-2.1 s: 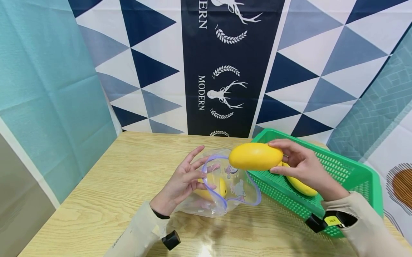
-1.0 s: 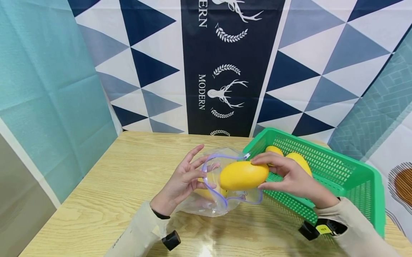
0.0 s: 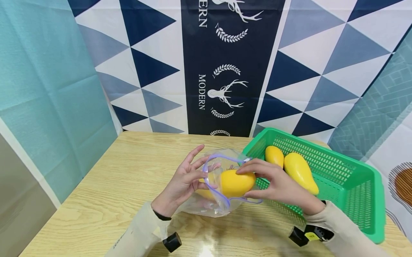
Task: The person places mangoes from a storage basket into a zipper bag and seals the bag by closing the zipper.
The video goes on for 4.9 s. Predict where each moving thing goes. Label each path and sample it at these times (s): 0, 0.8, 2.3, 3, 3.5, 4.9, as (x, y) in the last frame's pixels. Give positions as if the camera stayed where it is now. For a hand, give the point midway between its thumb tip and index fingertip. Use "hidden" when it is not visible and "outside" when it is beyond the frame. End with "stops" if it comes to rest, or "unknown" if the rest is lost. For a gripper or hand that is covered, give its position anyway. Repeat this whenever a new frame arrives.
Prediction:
medium orange-yellow mango: (234, 183) (221, 194) (208, 206) stops
right hand: (248, 185) (238, 193) (255, 176) (265, 162) (275, 156) (298, 147)

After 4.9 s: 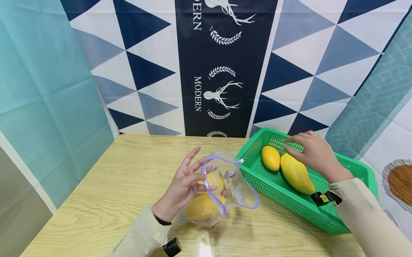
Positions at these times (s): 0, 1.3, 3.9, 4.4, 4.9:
large long yellow mango: (296, 173) (296, 173) (294, 165) (296, 163) (297, 161)
right hand: (293, 147) (304, 159) (314, 176) (315, 170) (314, 165)

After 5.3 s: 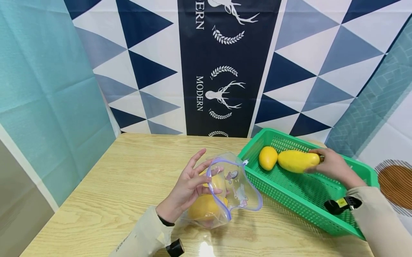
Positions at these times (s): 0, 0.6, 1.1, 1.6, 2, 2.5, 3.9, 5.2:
large long yellow mango: (299, 161) (299, 160) (298, 157) (298, 154) (297, 152) (300, 148) (305, 142) (295, 142)
right hand: (313, 161) (312, 160) (312, 158) (312, 156) (312, 154) (315, 151) (322, 146) (315, 147)

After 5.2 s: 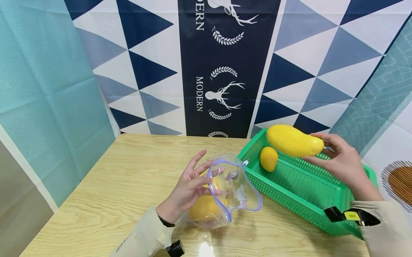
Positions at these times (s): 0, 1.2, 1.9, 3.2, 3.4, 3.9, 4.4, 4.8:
large long yellow mango: (294, 141) (283, 144) (279, 150) (267, 180) (262, 182) (250, 184) (237, 186) (231, 186)
right hand: (314, 146) (306, 151) (305, 158) (298, 182) (293, 184) (279, 184) (261, 186) (254, 186)

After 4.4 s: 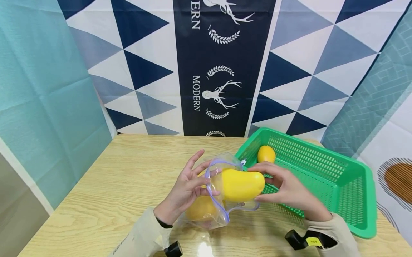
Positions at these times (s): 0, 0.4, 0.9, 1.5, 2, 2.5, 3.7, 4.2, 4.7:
large long yellow mango: (234, 186) (228, 186) (222, 187) (216, 190) (217, 189) (219, 188) stops
right hand: (258, 185) (251, 185) (240, 188) (233, 191) (237, 191) (237, 192) (252, 183) (260, 178) (268, 170)

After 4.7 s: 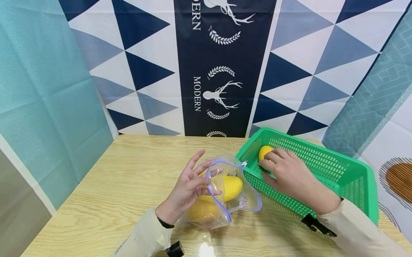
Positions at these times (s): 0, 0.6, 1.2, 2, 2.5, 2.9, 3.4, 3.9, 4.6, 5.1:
right hand: (269, 170) (275, 162) (282, 156) (285, 152) (284, 155) (281, 158) (276, 156) (274, 159) (279, 158) (283, 158)

